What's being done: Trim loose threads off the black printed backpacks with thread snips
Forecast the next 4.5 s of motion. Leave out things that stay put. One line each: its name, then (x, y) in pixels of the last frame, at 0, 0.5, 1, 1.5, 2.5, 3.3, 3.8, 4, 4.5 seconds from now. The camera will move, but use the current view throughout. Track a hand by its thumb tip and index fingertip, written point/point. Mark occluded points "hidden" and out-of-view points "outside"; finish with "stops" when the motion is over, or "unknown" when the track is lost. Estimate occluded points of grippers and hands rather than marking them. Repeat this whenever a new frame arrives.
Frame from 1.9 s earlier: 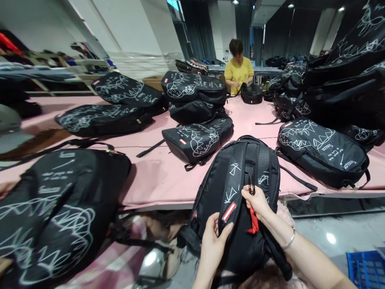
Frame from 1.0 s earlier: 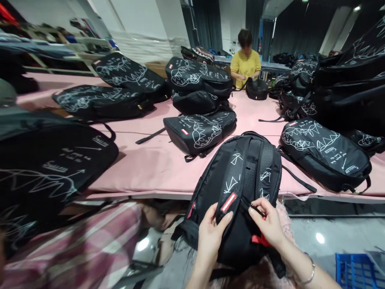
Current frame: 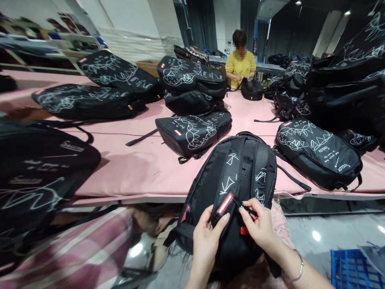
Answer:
black backpack with white scribble print: (232, 197) (232, 198) (231, 198) (224, 205) (218, 210) (215, 213) (213, 215) (211, 216) (210, 217)
black thread snips with red ribbon: (247, 210) (247, 208) (246, 206) (248, 185) (239, 182) (230, 195) (229, 193) (236, 179) (230, 187)
left hand: (229, 215)/(219, 205) (228, 216)/(220, 205) (228, 218)/(222, 207) (222, 219)/(217, 206) (220, 222)/(220, 207) (221, 221)/(221, 207) (218, 221)/(218, 206) (204, 214)/(214, 208) (204, 214)/(212, 211)
right hand: (242, 210)/(241, 210) (243, 210)/(242, 209) (242, 207)/(242, 209) (244, 192)/(245, 186) (237, 191)/(237, 186) (228, 207)/(229, 199) (224, 203)/(226, 196) (237, 182)/(234, 178) (233, 188)/(230, 186)

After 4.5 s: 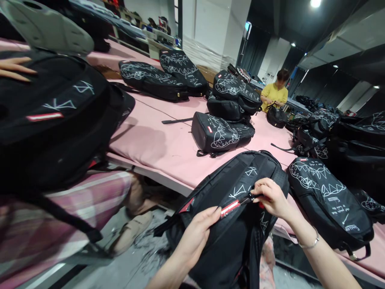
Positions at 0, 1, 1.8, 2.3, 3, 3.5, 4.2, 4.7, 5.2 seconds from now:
black backpack with white scribble print: (230, 217) (231, 219) (230, 220) (231, 221) (233, 213) (240, 205) (292, 208) (264, 211) (264, 214)
black thread snips with red ribbon: (252, 197) (247, 203) (246, 213) (248, 215) (254, 213) (275, 214) (329, 196) (280, 196) (280, 194)
left hand: (227, 211)/(231, 212) (230, 208)/(233, 214) (229, 208)/(232, 212) (230, 207)/(233, 212) (229, 210)/(227, 209) (219, 218)/(216, 220) (266, 189)/(282, 152) (250, 174)/(250, 164) (260, 184)/(256, 176)
right hand: (254, 198)/(252, 196) (246, 205)/(244, 204) (252, 216)/(247, 211) (253, 220)/(249, 216) (244, 210)/(246, 217) (267, 206)/(256, 207) (312, 196)/(288, 188) (271, 190)/(268, 198) unknown

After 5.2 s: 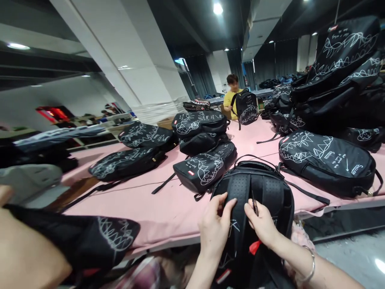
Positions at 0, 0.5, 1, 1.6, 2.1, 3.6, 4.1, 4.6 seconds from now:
black backpack with white scribble print: (250, 225) (249, 226) (249, 228) (249, 226) (249, 229) (248, 226) (243, 223) (238, 178)
black thread snips with red ribbon: (256, 197) (250, 198) (245, 198) (243, 196) (241, 194) (299, 192) (298, 205) (270, 232)
left hand: (233, 202)/(229, 196) (219, 198)/(221, 200) (219, 207)/(219, 203) (238, 213)/(237, 214) (236, 216)/(236, 219) (201, 246)/(187, 229) unknown

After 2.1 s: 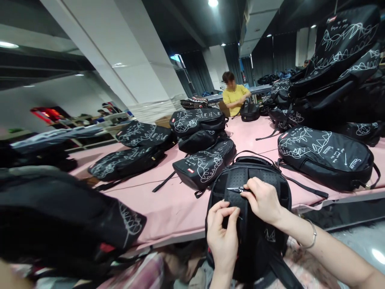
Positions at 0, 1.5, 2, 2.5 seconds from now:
black backpack with white scribble print: (248, 223) (248, 221) (243, 218) (236, 174)
black thread snips with red ribbon: (240, 189) (297, 186) (296, 199) (268, 225)
left hand: (235, 211)/(235, 213) (201, 240)/(188, 225) unknown
right hand: (245, 192)/(246, 193) (289, 188)/(289, 178) (283, 195)/(282, 190) (265, 197)/(263, 180)

